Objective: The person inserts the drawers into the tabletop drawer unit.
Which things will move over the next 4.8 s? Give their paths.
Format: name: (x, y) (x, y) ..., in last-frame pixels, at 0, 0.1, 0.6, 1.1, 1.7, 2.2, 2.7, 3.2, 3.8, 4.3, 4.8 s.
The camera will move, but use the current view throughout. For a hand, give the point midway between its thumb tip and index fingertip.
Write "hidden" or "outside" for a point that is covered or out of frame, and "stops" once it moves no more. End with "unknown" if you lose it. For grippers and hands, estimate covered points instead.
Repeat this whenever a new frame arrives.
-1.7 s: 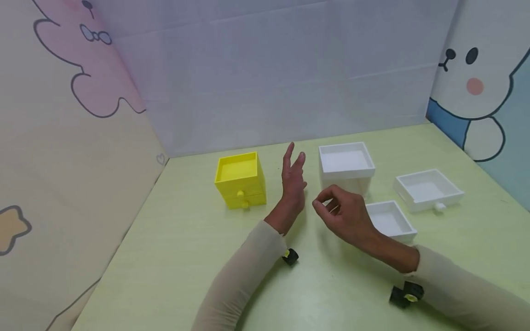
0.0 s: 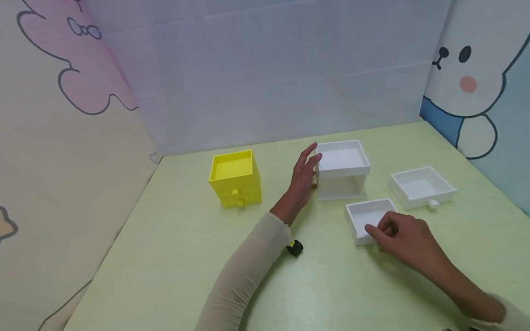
white plastic drawer with knob: (373, 220) (373, 220) (375, 222) (374, 220) (367, 218) (362, 218) (364, 212) (361, 208) (356, 204) (354, 202) (352, 201)
right hand: (371, 232) (374, 235) (384, 249) (377, 245) (370, 236) (369, 236) (367, 232) (363, 229) (356, 223) (351, 221) (350, 222)

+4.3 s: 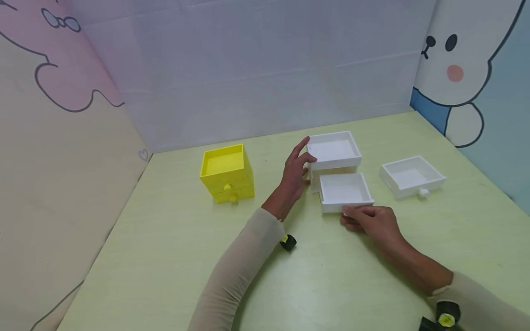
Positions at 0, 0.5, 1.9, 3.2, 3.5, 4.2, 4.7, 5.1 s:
right hand: (343, 212) (342, 213) (339, 212) (339, 208) (339, 207) (336, 204) (335, 202) (335, 199)

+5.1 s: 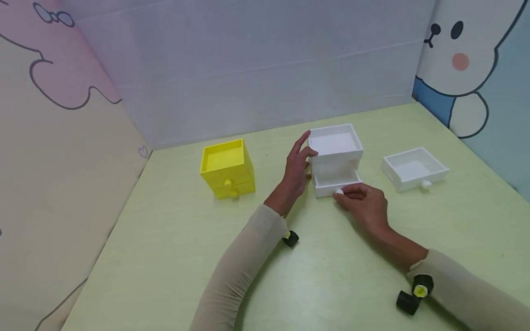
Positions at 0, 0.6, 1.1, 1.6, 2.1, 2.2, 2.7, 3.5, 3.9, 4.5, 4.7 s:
right hand: (337, 193) (336, 190) (334, 187) (338, 187) (359, 180) (365, 177) (409, 167) (422, 177) (414, 185) (403, 181) (404, 182)

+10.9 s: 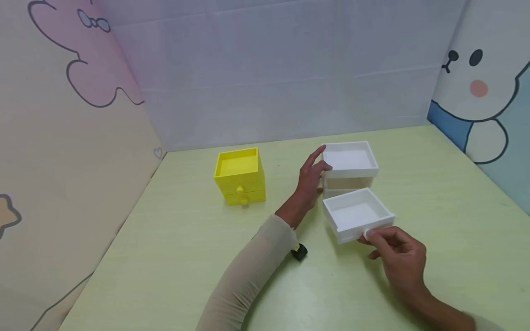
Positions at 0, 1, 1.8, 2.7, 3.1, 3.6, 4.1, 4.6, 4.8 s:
white plastic drawer with knob: (358, 214) (357, 203) (364, 196) (359, 202) (357, 201) (358, 198) stops
right hand: (369, 235) (373, 220) (377, 215) (374, 218) (371, 216) (369, 213) (365, 213) (359, 215) (357, 215)

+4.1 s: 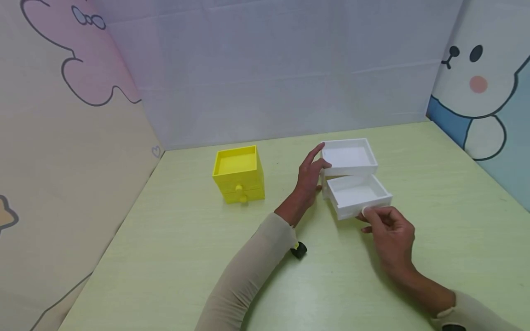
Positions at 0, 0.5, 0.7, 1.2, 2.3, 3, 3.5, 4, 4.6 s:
right hand: (366, 212) (359, 213) stops

